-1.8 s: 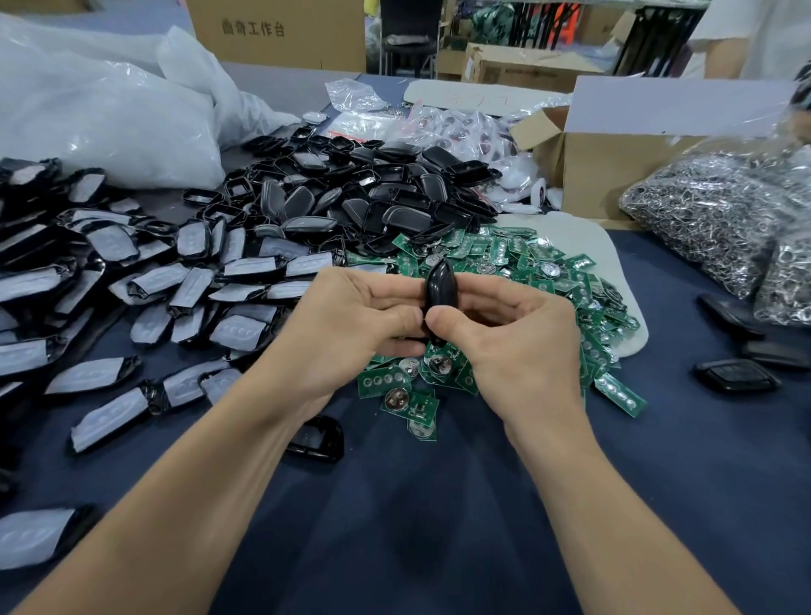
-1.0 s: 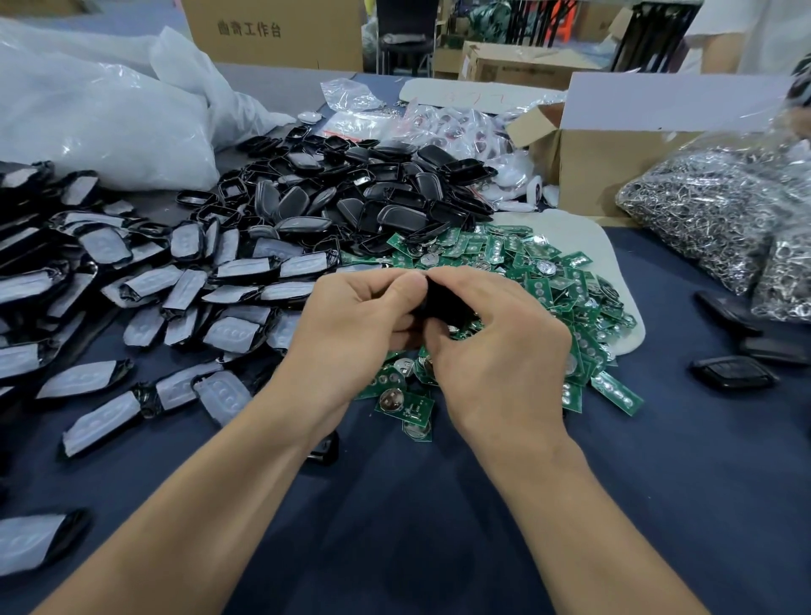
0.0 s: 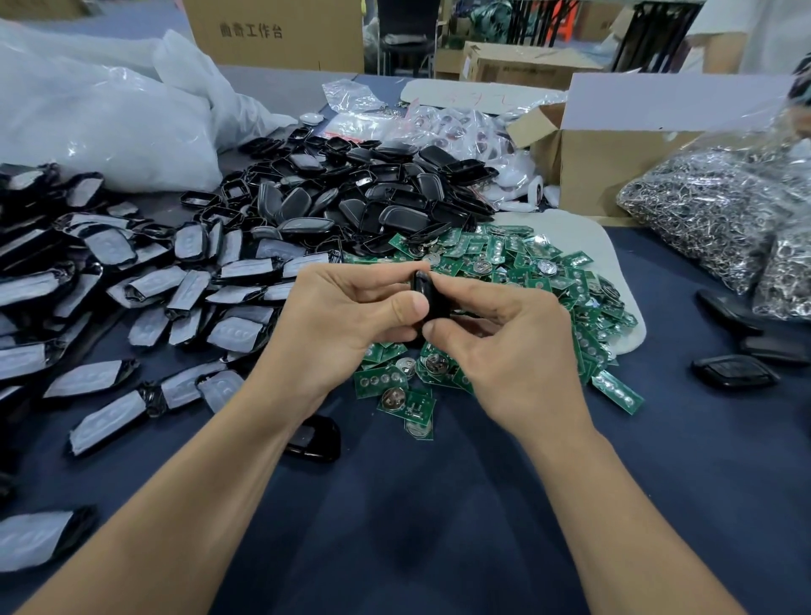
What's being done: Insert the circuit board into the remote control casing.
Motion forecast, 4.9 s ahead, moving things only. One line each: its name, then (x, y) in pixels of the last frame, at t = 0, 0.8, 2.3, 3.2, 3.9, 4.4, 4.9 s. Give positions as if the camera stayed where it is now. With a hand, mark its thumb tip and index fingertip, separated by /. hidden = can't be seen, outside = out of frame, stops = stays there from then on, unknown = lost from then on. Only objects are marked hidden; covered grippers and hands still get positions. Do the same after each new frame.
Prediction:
left hand: (426, 300)/(435, 264) (419, 292)/(438, 276) (420, 286)/(439, 255) (426, 285)/(431, 271) (422, 302)/(434, 290) (423, 296)/(430, 278) (429, 306)/(439, 269)
right hand: (428, 325)/(431, 272) (427, 321)/(432, 298) (451, 291)/(455, 270) (449, 296)/(447, 281) (428, 313)/(436, 296) (443, 308)/(444, 286) (438, 305)/(437, 276)

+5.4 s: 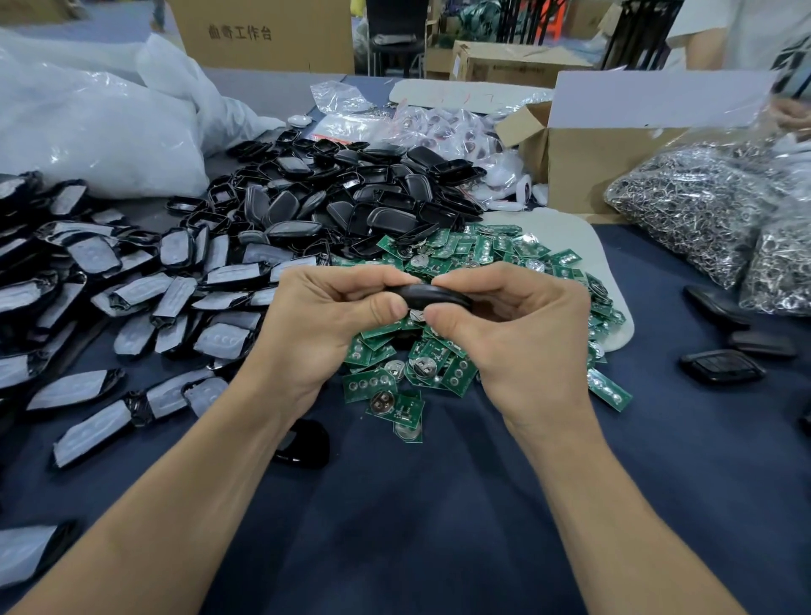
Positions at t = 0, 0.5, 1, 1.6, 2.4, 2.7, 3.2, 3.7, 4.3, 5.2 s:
black assembled remote key fob: (428, 297) (428, 299) (439, 281) (422, 294) (414, 305) (413, 298) (419, 293) (415, 299) (407, 304) (406, 294)
left hand: (406, 308)/(411, 279) (411, 305)/(415, 275) (425, 305)/(423, 275) (419, 298)/(431, 260) (422, 307)/(435, 282) (417, 302)/(424, 276) (427, 305)/(432, 284) (430, 302)/(434, 295) (430, 308)/(430, 301) (428, 309)/(430, 291)
right hand: (423, 307)/(434, 281) (430, 305)/(438, 287) (445, 292)/(444, 283) (438, 307)/(440, 265) (430, 311)/(433, 288) (425, 311)/(426, 284) (432, 299)/(433, 269) (427, 308)/(436, 280) (437, 313)/(435, 285) (431, 305)/(432, 276)

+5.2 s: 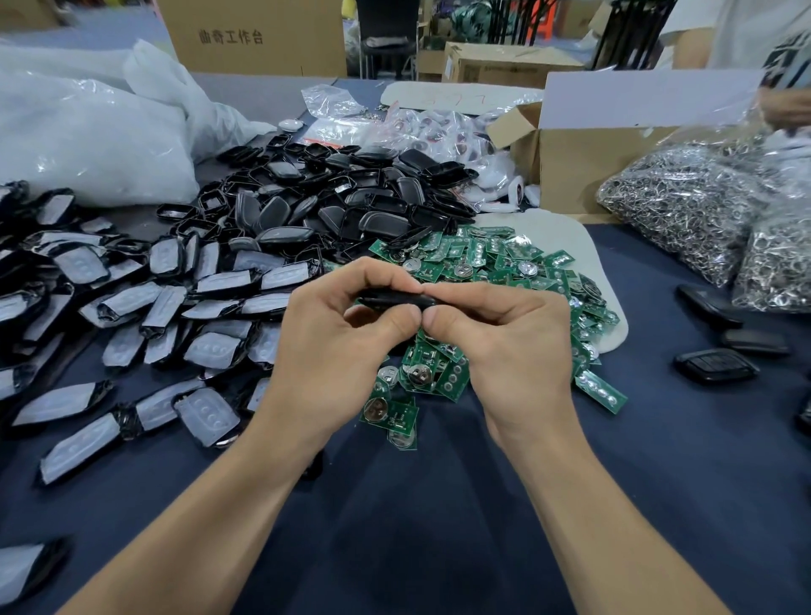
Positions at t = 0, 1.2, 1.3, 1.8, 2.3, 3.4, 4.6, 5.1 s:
black assembled remote key fob: (397, 301) (427, 286) (428, 292) (428, 302) (433, 306) (423, 318) (531, 313) (719, 322)
left hand: (420, 315)/(421, 297) (418, 313)/(424, 268) (409, 304)/(421, 256) (431, 315)/(430, 267) (423, 320)/(429, 283) (410, 326)/(421, 278) (436, 327)/(449, 308) (370, 312)/(380, 287)
right hand: (422, 312)/(422, 282) (405, 316)/(393, 316) (403, 330)/(393, 322) (422, 329)/(422, 301) (421, 326)/(428, 305) (418, 331)/(428, 309) (511, 337)/(533, 312) (487, 328)/(470, 300)

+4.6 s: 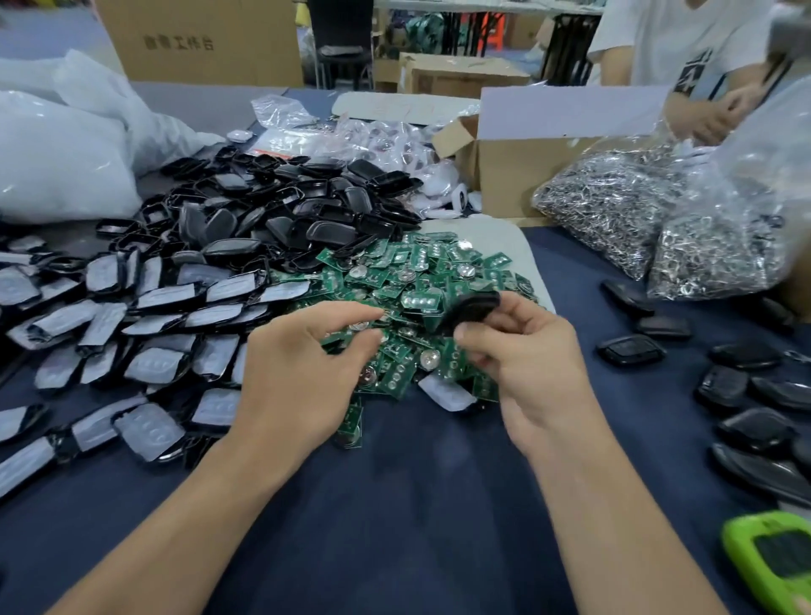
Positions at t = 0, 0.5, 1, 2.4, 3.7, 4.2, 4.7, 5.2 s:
black assembled remote key fob: (466, 312) (628, 311) stops
black remote casing half: hidden hidden (260, 311) (363, 304) (362, 317) (370, 305) (356, 319) (334, 298)
green circuit board: hidden hidden hidden (392, 278) (397, 290) (391, 313) (396, 287) (369, 287)
left hand: (378, 330)/(388, 311) (316, 319)/(326, 294) (270, 306)/(281, 282) (372, 327)/(367, 270) (357, 304)/(366, 294) (359, 339)/(370, 299) (355, 326)/(365, 310) (350, 287)/(364, 284)
right hand: (449, 336)/(464, 311) (427, 328)/(408, 302) (347, 329)/(344, 293) (395, 298)/(404, 286) (414, 273)/(405, 284) (404, 295)/(397, 286) (414, 298)/(413, 297) (380, 307)/(382, 310)

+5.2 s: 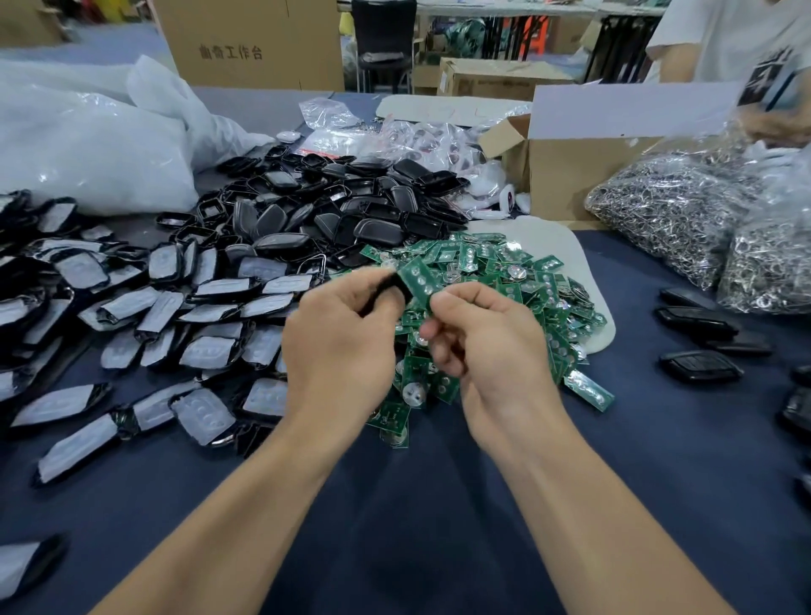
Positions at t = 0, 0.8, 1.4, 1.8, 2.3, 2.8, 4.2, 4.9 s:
black remote casing half: (385, 293) (400, 300) (405, 292) (412, 301) (412, 294) (410, 296) (222, 258) (344, 281)
green circuit board: (421, 283) (411, 300) (423, 292) (419, 299) (419, 300) (410, 298) (219, 255) (346, 278)
remote casing half with gray button pad: hidden hidden hidden hidden hidden hidden (271, 307) (414, 318)
left hand: (401, 282)/(416, 280) (402, 307)/(395, 280) (404, 302)/(405, 272) (408, 298)/(400, 276) (410, 298)/(402, 273) (401, 302)/(402, 278) (229, 250)/(216, 249) (357, 273)/(357, 279)
right hand: (430, 304)/(435, 307) (419, 320)/(420, 325) (426, 311)/(427, 319) (424, 314)/(433, 324) (424, 318)/(435, 329) (419, 316)/(428, 326) (325, 347)/(291, 310) (406, 337)/(408, 301)

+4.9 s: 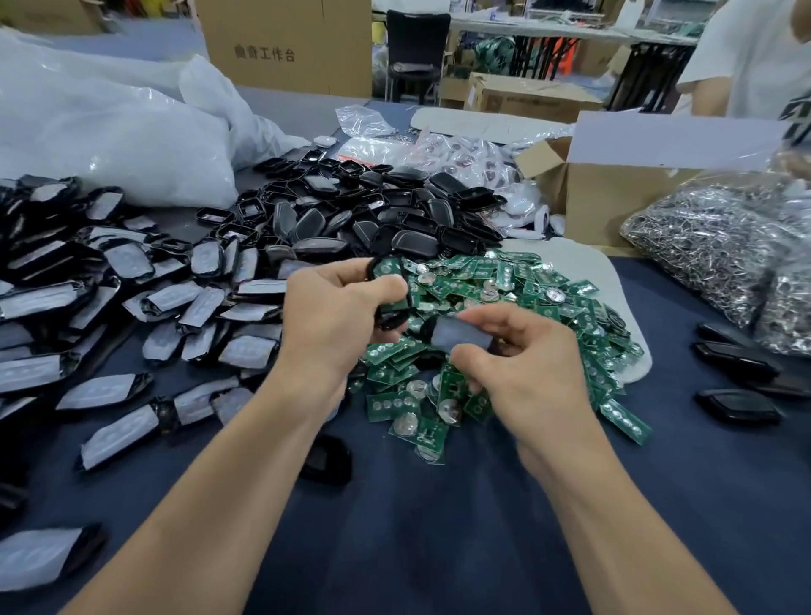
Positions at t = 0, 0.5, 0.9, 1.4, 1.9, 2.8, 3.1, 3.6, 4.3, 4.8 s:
black remote casing half: (389, 292) (396, 307) (404, 318) (400, 318) (399, 315) (417, 325) (418, 327) (425, 327) (412, 320) (419, 342)
green circuit board: (390, 289) (399, 306) (405, 323) (402, 320) (400, 317) (416, 325) (418, 327) (425, 327) (412, 317) hidden
remote casing half with gray button pad: (456, 335) (468, 323) (487, 313) (446, 315) (444, 304) (472, 342) (468, 342) (480, 342) (462, 335) (469, 323)
left hand: (400, 285)/(403, 292) (418, 307)/(417, 307) (416, 316)/(422, 317) (417, 306)/(426, 306) (411, 302)/(423, 296) (470, 333)/(463, 324) (469, 336)/(463, 319) (471, 340)/(464, 354) (458, 316)/(452, 339) (467, 301)/(478, 321)
right hand: (446, 352)/(452, 318) (463, 344)/(478, 314) (483, 324)/(488, 309) (471, 349)/(458, 315) (442, 337)/(447, 307) (490, 344)/(472, 325) (476, 333)/(472, 325) (480, 325)/(473, 330) (466, 326)/(461, 332) (489, 319)/(441, 302)

